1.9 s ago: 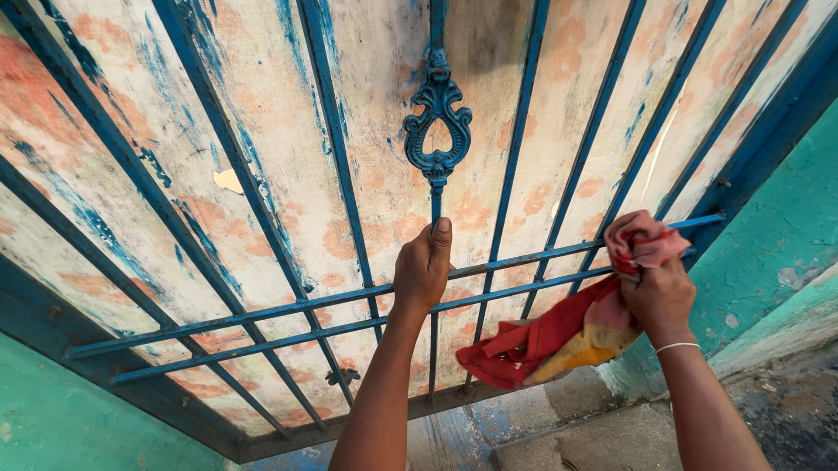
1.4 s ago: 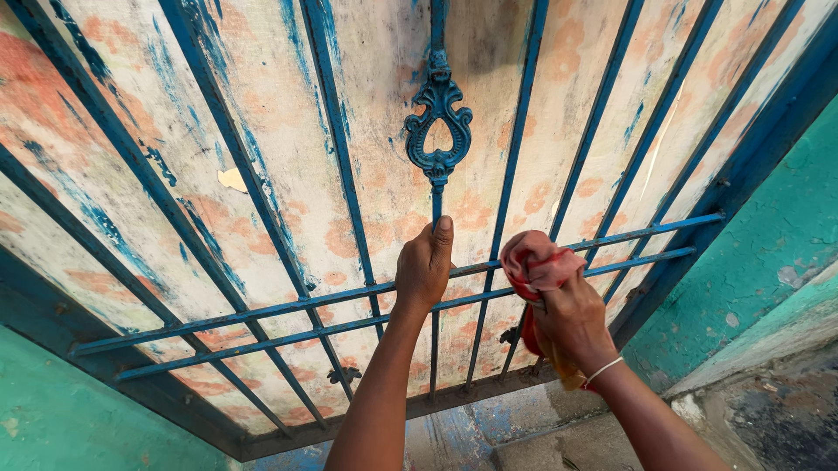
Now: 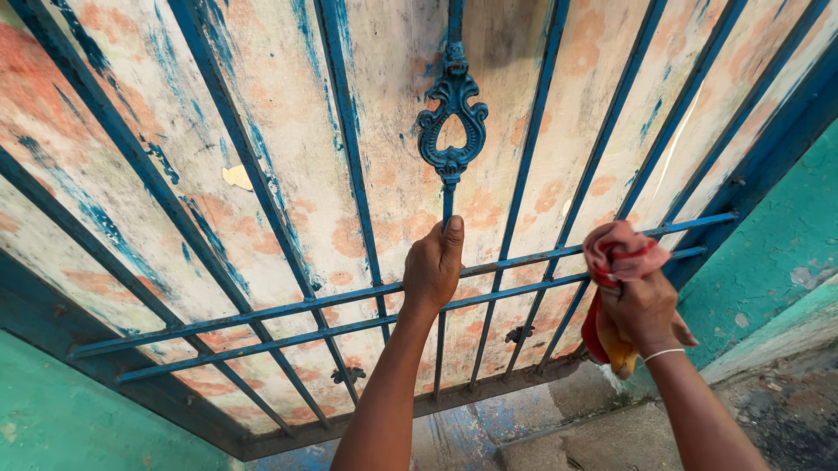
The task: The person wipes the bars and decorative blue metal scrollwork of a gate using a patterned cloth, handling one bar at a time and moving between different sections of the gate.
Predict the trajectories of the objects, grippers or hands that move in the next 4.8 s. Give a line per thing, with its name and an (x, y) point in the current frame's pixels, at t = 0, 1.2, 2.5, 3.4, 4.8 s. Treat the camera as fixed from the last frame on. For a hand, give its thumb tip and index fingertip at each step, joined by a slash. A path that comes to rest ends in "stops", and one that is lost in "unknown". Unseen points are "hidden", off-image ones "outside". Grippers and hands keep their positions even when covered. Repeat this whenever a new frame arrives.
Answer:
red and yellow patterned cloth: (618, 268) (626, 322) (590, 325) (617, 331) (603, 333)
right hand: (600, 278)/(609, 260) (597, 260)/(623, 241) (580, 259)/(590, 245) (615, 254)/(624, 247) (609, 259)/(615, 249)

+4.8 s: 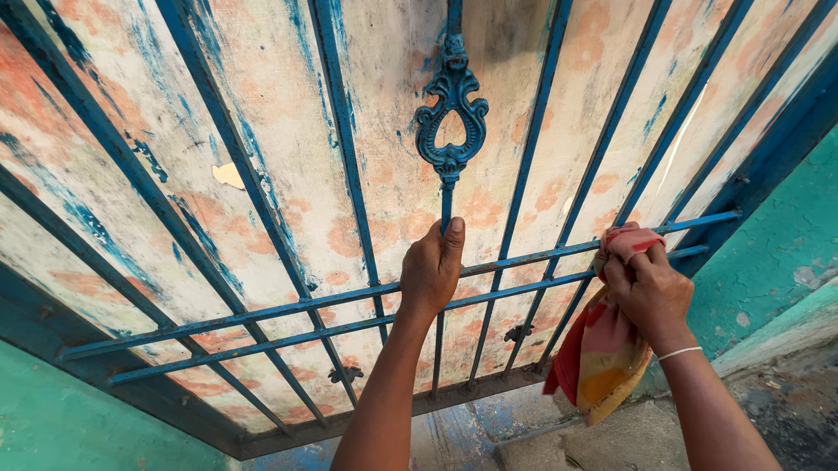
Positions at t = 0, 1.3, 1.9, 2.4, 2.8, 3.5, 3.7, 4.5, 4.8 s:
red and yellow patterned cloth: (604, 334) (588, 256) (582, 333) (494, 350) (583, 333) (567, 331) (583, 264) (614, 324) (526, 348)
right hand: (610, 259)/(616, 248) (566, 269)/(575, 259) (598, 257)/(606, 247) (490, 292)/(493, 276) (570, 265)/(581, 258) (578, 262)/(588, 254) (558, 267)/(568, 260) (604, 253)/(618, 247) (508, 280)/(514, 267)

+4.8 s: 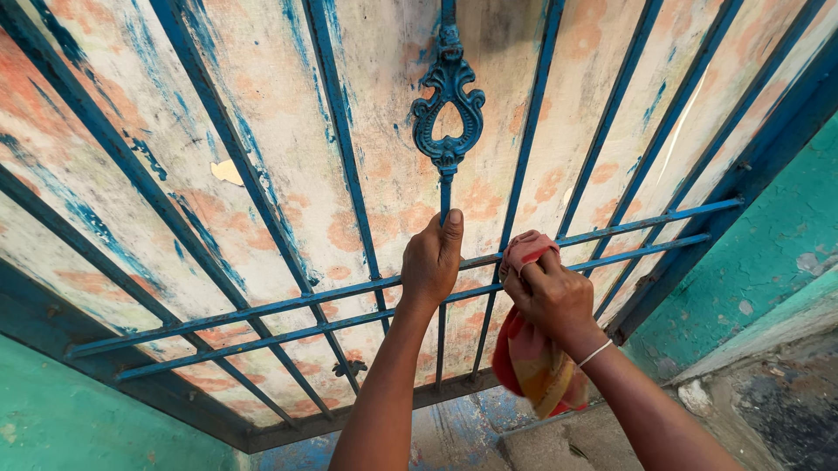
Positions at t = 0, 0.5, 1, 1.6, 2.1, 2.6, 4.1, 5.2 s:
red and yellow patterned cloth: (528, 340) (627, 309) (545, 335) (615, 308) (684, 291) (666, 305) (626, 286) (583, 303)
right hand: (509, 272)/(514, 260) (635, 232)/(645, 226) (562, 259)/(575, 250) (610, 246)/(618, 241) (734, 206)/(737, 205) (723, 213)/(728, 211) (679, 225)/(690, 217) (612, 240)/(604, 242)

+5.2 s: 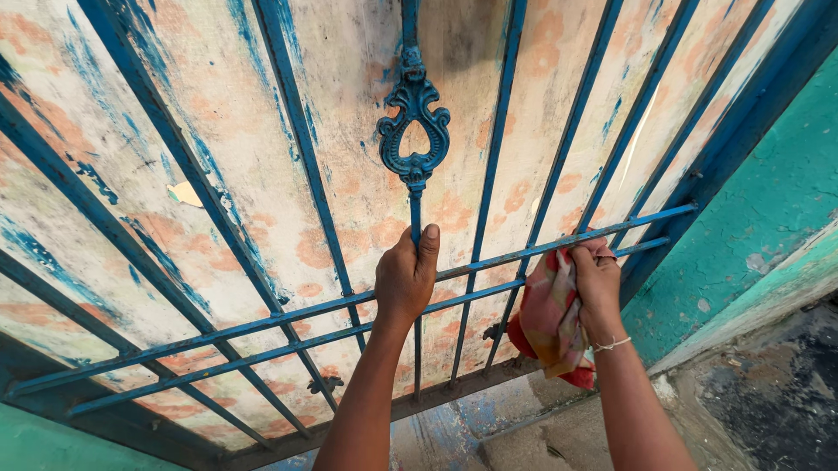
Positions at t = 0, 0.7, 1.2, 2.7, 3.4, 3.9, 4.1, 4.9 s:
red and yellow patterned cloth: (553, 307) (512, 296) (519, 306) (466, 339) (475, 353) (406, 348) (436, 362) (424, 347)
right hand: (576, 246)/(570, 247) (494, 305)/(514, 300) (498, 299)/(513, 296) (466, 311)/(476, 303) (493, 297)/(509, 289) (386, 354)/(396, 350) (459, 318)/(470, 318) (414, 348)/(424, 348)

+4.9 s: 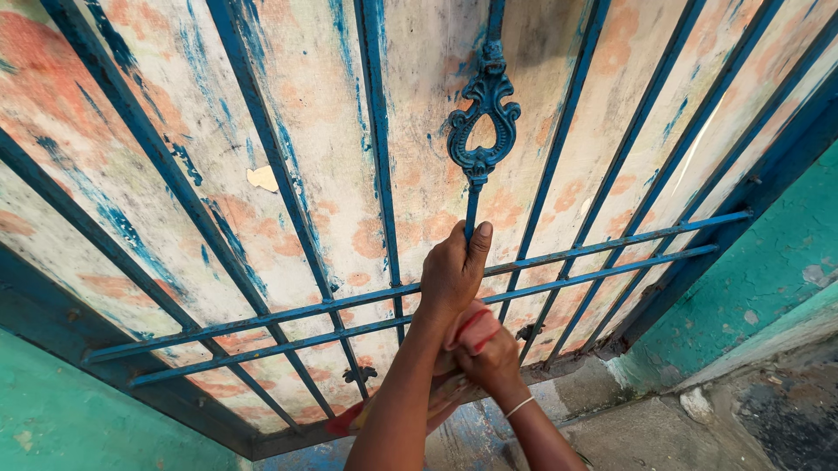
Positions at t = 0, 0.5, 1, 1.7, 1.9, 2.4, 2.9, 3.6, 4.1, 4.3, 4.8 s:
red and yellow patterned cloth: (465, 340) (539, 314) (541, 343) (562, 326) (562, 334) (534, 349) (643, 214) (591, 248) (597, 206) (599, 188) (619, 213)
right hand: (454, 340)/(465, 341) (508, 303)/(518, 299) (559, 303)/(573, 300) (586, 282)/(592, 283) (574, 287)/(585, 288) (538, 321)/(546, 322) (703, 155)/(719, 140) (592, 179)/(657, 156) unknown

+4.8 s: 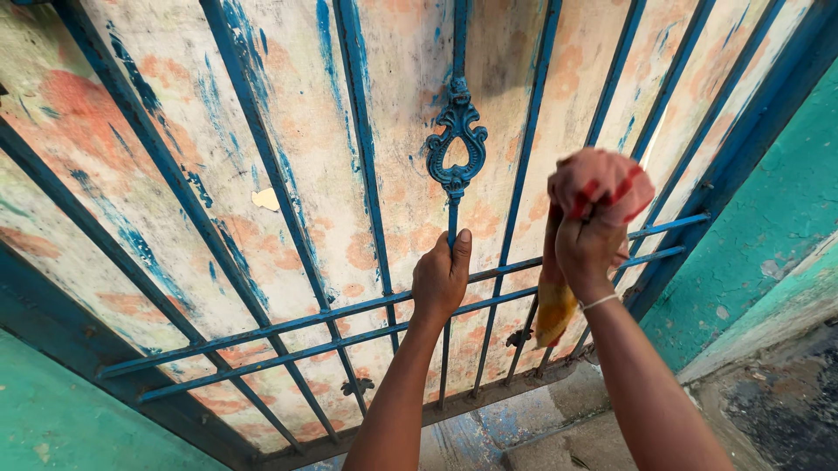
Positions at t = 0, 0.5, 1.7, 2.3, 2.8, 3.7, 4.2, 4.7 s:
red and yellow patterned cloth: (583, 216) (503, 201) (492, 250) (513, 165) (498, 248) (472, 177) (456, 250) (449, 180)
left hand: (464, 234)/(464, 255) (457, 241)/(455, 237) (458, 235)/(460, 250) (459, 237)/(459, 247) (462, 236)/(463, 254) (388, 263)/(380, 256) (393, 273)/(383, 282) (397, 275)/(385, 282)
right hand: (574, 194)/(611, 165) (520, 89)/(548, 79) (507, 200)/(510, 194) outside (513, 191)/(508, 198) (462, 68)/(460, 36) (442, 210)/(446, 191) outside

